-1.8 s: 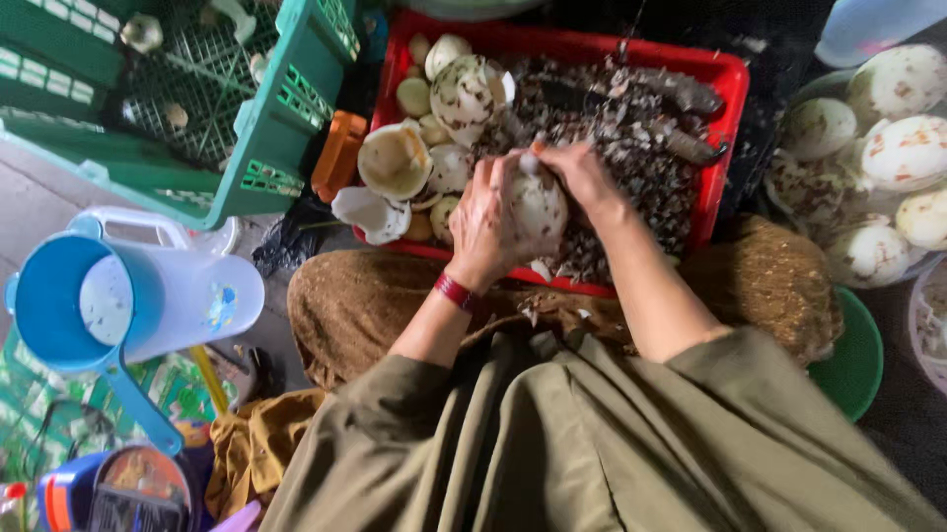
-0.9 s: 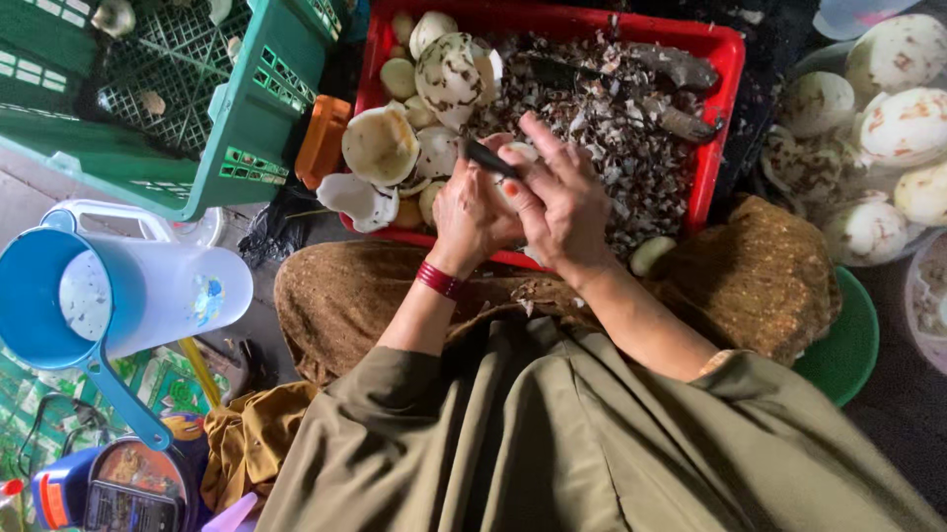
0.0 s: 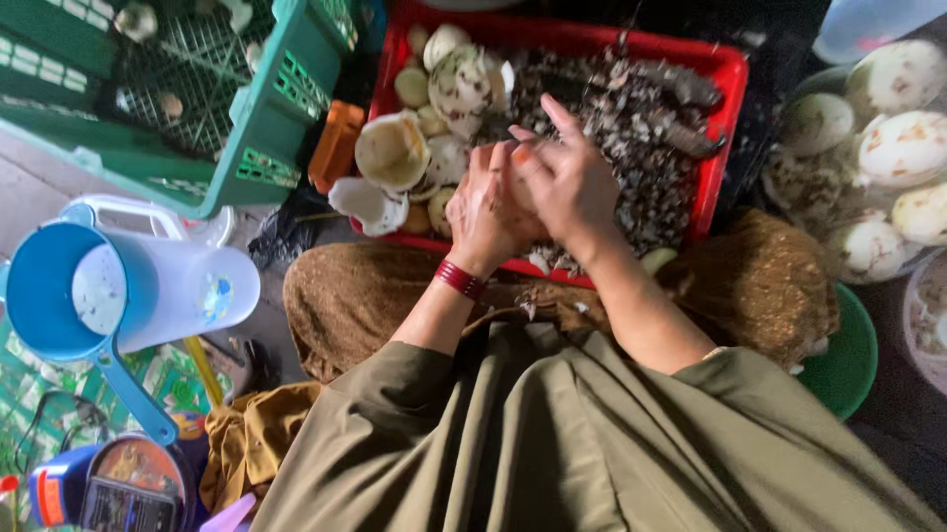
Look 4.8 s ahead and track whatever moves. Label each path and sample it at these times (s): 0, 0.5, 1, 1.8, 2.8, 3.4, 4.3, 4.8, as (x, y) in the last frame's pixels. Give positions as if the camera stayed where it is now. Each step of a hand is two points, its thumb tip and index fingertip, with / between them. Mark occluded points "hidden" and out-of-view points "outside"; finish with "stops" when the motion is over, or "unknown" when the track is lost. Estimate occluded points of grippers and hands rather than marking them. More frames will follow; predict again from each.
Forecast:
small black-handled peeler: hidden hidden (501, 195) (481, 197) hidden hidden (473, 171) (570, 107)
left hand: (550, 205)/(519, 150) (553, 230)/(486, 158) (543, 220)/(510, 143) (546, 214)/(511, 150) (542, 214)/(510, 153) (546, 221)/(508, 143) (541, 218)/(507, 147) (548, 234)/(480, 150)
right hand: (522, 162)/(525, 137) (567, 168)/(548, 167) (533, 195)/(532, 166) (515, 211)/(517, 182) (508, 174)/(515, 165) (535, 175)/(530, 185) (508, 182)/(507, 151) (576, 151)/(573, 143)

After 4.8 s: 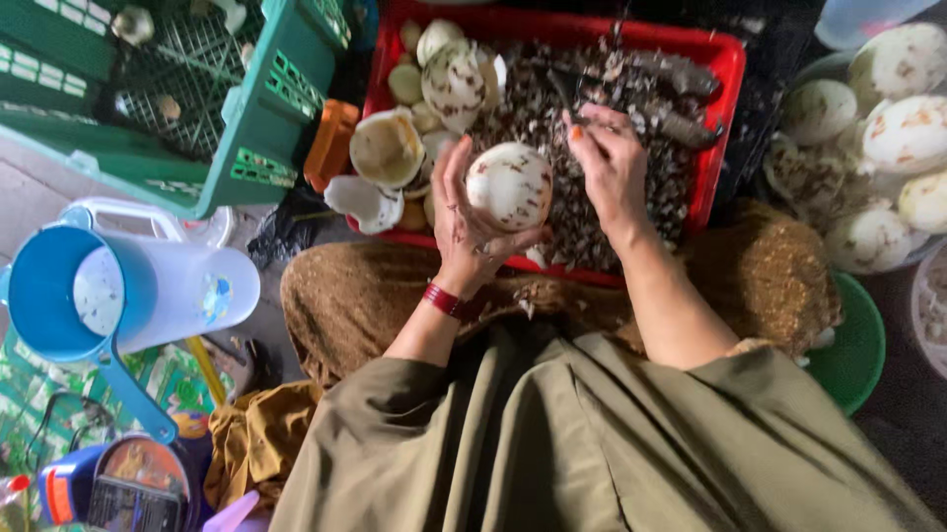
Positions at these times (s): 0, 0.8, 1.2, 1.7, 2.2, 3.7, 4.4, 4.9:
peeled white coconut with brown flecks: (509, 186) (477, 148) (471, 139) (475, 137) (476, 132) (469, 126) (476, 129) (461, 130)
large knife with dark blade and worn handle: (627, 106) (641, 86) (596, 130) (494, 165) (486, 171) (479, 161) (491, 156) (513, 141)
left hand: (546, 228)/(475, 145) (421, 159)/(460, 133) (400, 141)/(462, 109) (412, 128)/(457, 102) (415, 132)/(449, 104) (403, 126)/(435, 94) (418, 130)/(442, 104) (395, 116)/(448, 93)
right hand: (574, 145)/(571, 136) (678, 144)/(676, 123) (609, 189)/(632, 168) (538, 225)/(538, 218) (528, 216)/(544, 206) (548, 206)/(544, 157) (513, 199)/(521, 195) (553, 216)/(542, 194)

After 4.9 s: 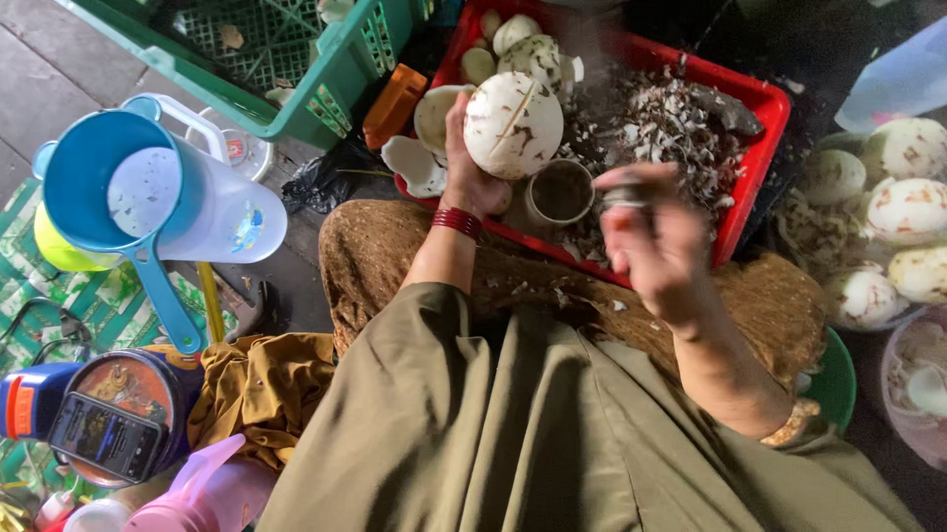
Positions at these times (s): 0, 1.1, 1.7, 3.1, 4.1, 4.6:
peeled white coconut with brown flecks: (512, 126) (552, 133) (527, 112) (563, 169) (575, 184) (612, 160)
large knife with dark blade and worn handle: (607, 126) (572, 157) (711, 133) hidden hidden hidden
left hand: (454, 97)/(507, 88) (512, 123)/(539, 117) (508, 137)/(503, 90) (591, 199)/(556, 136) (540, 180)/(539, 141) (529, 147)/(530, 122)
right hand: (610, 210)/(599, 191) (582, 210)/(594, 207) (637, 209)/(633, 185) (581, 229)/(583, 134) (621, 207)/(601, 153) (676, 176)/(678, 149)

